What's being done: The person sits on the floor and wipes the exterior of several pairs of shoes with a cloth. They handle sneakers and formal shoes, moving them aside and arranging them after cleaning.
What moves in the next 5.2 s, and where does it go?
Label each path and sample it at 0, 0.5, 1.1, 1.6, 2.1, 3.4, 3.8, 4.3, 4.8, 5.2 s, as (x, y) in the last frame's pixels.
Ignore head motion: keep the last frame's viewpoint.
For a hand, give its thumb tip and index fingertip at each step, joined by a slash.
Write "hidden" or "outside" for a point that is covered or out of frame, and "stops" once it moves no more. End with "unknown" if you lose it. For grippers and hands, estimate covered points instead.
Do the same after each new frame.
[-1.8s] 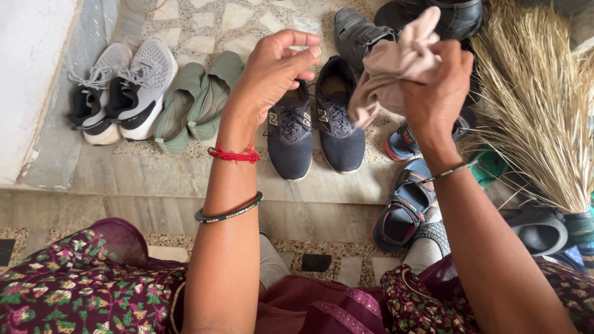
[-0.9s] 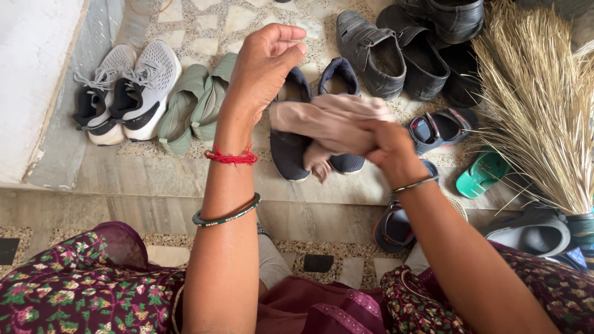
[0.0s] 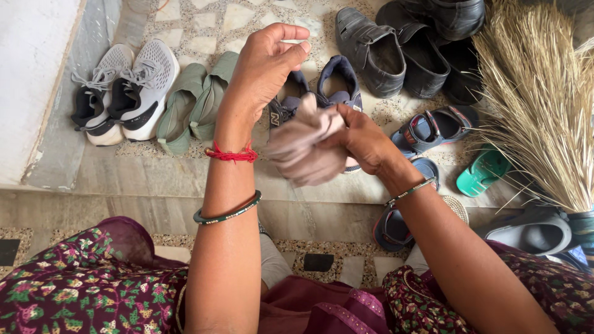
pale pink cloth: (304, 144) (340, 119) (396, 65) (312, 137) (326, 132) (315, 119) (383, 103) (346, 112) (334, 104) (349, 101)
left hand: (308, 48)/(307, 36) (315, 56)/(309, 40) (337, 75)/(329, 54) (328, 60)/(326, 38) (309, 39)/(316, 23) (298, 35)/(293, 10) (311, 40)/(304, 14) (312, 46)/(306, 23) (315, 68)/(306, 44) (353, 77)/(325, 69)
right hand: (319, 141)/(318, 115) (375, 111)/(387, 92) (381, 90)/(385, 70) (324, 125)/(323, 97) (356, 122)/(363, 102) (344, 117)/(345, 101) (412, 82)/(430, 71) (347, 128)/(357, 119) (359, 91)/(352, 77) (369, 81)/(352, 69)

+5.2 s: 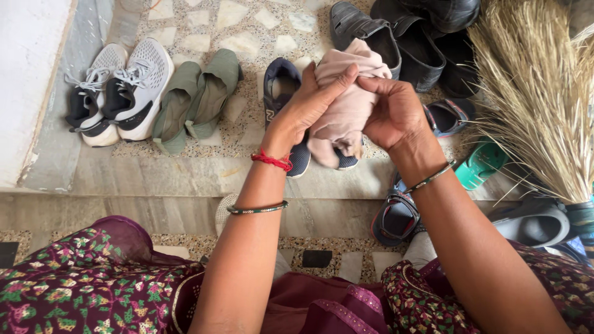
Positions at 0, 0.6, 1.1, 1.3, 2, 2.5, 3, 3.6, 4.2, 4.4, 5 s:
pale pink cloth: (345, 97) (300, 113) (312, 120) (314, 122) (293, 67) (352, 75) (357, 102) (346, 98) (345, 93) (350, 130) (292, 124)
left hand: (348, 73)/(321, 66) (291, 113)/(257, 96) (321, 138)/(280, 97) (304, 153)/(290, 105) (269, 71)/(264, 42) (366, 91)/(360, 57) (331, 87)/(354, 94) (329, 78)/(334, 79) (339, 100)/(333, 88) (315, 114)/(305, 91) (261, 135)/(256, 112)
right hand: (364, 77)/(347, 65) (356, 92)/(361, 76) (356, 95)/(358, 82) (359, 96)/(360, 81) (354, 96)/(366, 57) (364, 61)/(378, 50) (386, 66)/(375, 70) (344, 134)/(355, 75) (347, 126)/(348, 86) (358, 150)/(339, 128) (302, 159)/(289, 122)

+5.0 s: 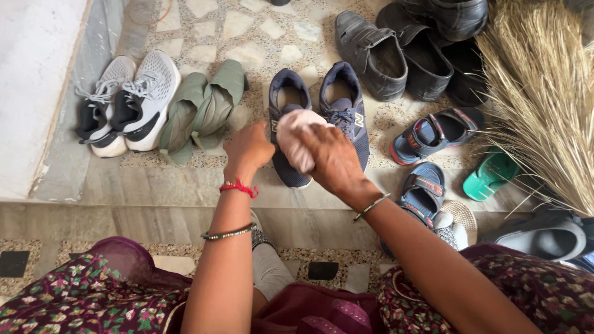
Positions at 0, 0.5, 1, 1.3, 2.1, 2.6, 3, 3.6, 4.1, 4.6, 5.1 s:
pale pink cloth: (299, 135) (325, 142) (386, 134) (386, 77) (284, 135) (352, 216) (356, 220) stops
navy blue New Balance sneaker: (290, 125) (290, 125) (290, 125) (290, 125) (290, 125) (290, 125) (290, 125) (290, 125) (290, 125) (297, 131) (303, 130)
navy blue New Balance sneaker: (344, 115) (344, 115) (344, 115) (344, 115) (344, 115) (344, 115) (344, 115) (344, 115) (344, 115) (336, 118) (331, 111)
left hand: (269, 144)/(265, 121) (285, 129)/(275, 115) (302, 138)/(290, 121) (283, 110)/(273, 95) (236, 77)/(231, 62) (303, 106)/(302, 93) (311, 110)/(310, 97) (284, 39)/(283, 29) (281, 90)/(279, 86) (290, 95)/(293, 92) (300, 100)/(297, 95)
right hand: (309, 168)/(296, 132) (320, 162)/(325, 118) (380, 140)/(394, 109) (372, 94)/(395, 57) (280, 148)/(258, 131) (370, 248)/(343, 242) (359, 200)/(334, 182) (365, 60)/(338, 48) (347, 91)/(339, 79) (341, 98)/(331, 91) (316, 95)/(329, 97)

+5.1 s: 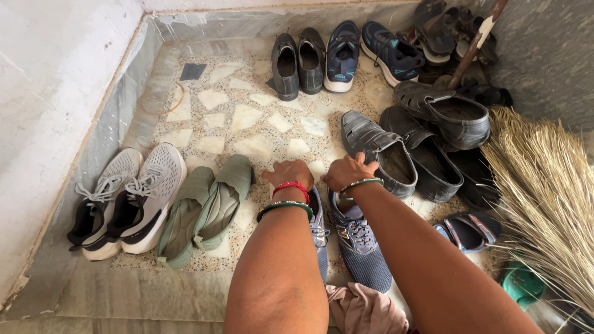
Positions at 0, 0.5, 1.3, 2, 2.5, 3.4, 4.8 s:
navy blue New Balance sneaker: (316, 234) (320, 245) (325, 243) (330, 246) (320, 201) (337, 198) (333, 193)
navy blue New Balance sneaker: (358, 237) (365, 245) (369, 251) (373, 258) (386, 230) (385, 232) (392, 237)
left hand: (305, 183)/(301, 176) (300, 176)/(299, 173) (307, 179)/(304, 174) (303, 153)/(304, 151) (312, 121)/(315, 116) (307, 129)/(312, 122) (303, 136)/(299, 124)
right hand: (322, 180)/(335, 181) (342, 169)/(341, 161) (349, 178)/(348, 169) (342, 144)/(339, 141) (357, 120)/(354, 111) (347, 132)/(349, 133) (352, 143)/(352, 140)

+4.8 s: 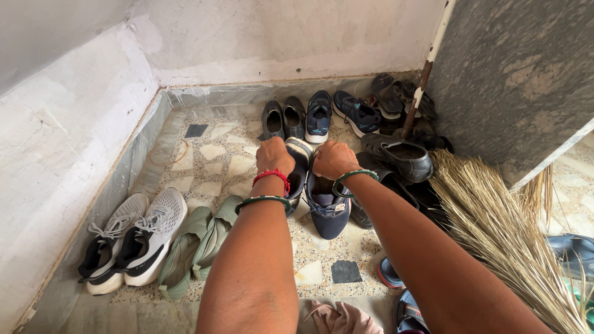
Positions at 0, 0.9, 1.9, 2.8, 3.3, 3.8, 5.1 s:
navy blue New Balance sneaker: (295, 176) (278, 178) stops
left hand: (284, 161)/(281, 153) (258, 157)/(260, 154) (259, 159)/(260, 152) (256, 160)/(260, 159) (259, 159)/(261, 152) (266, 160)/(267, 154) (261, 161)/(260, 154)
right hand: (321, 166)/(322, 164) (327, 157)/(331, 158) (336, 163)/(326, 158) (333, 168)/(326, 165) (335, 165)/(328, 161) (331, 167)/(323, 164) (330, 170)/(326, 168)

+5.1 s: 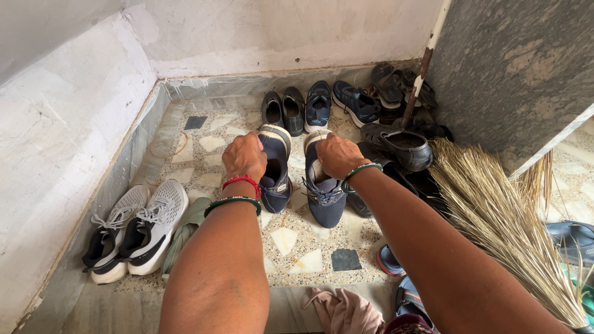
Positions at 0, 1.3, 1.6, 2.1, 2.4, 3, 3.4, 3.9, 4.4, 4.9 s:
navy blue New Balance sneaker: (274, 170) (270, 169) (268, 169) (268, 169) (267, 169) (266, 169) (261, 175) (255, 186) (255, 187) (260, 187)
left hand: (260, 155)/(258, 147) (253, 155)/(253, 150) (250, 156)/(252, 152) (250, 156)/(251, 151) (249, 153)/(252, 150) (252, 156)/(251, 150) (249, 155)/(247, 151) (245, 159)/(239, 152) (242, 157)/(238, 152) (242, 150)/(238, 141)

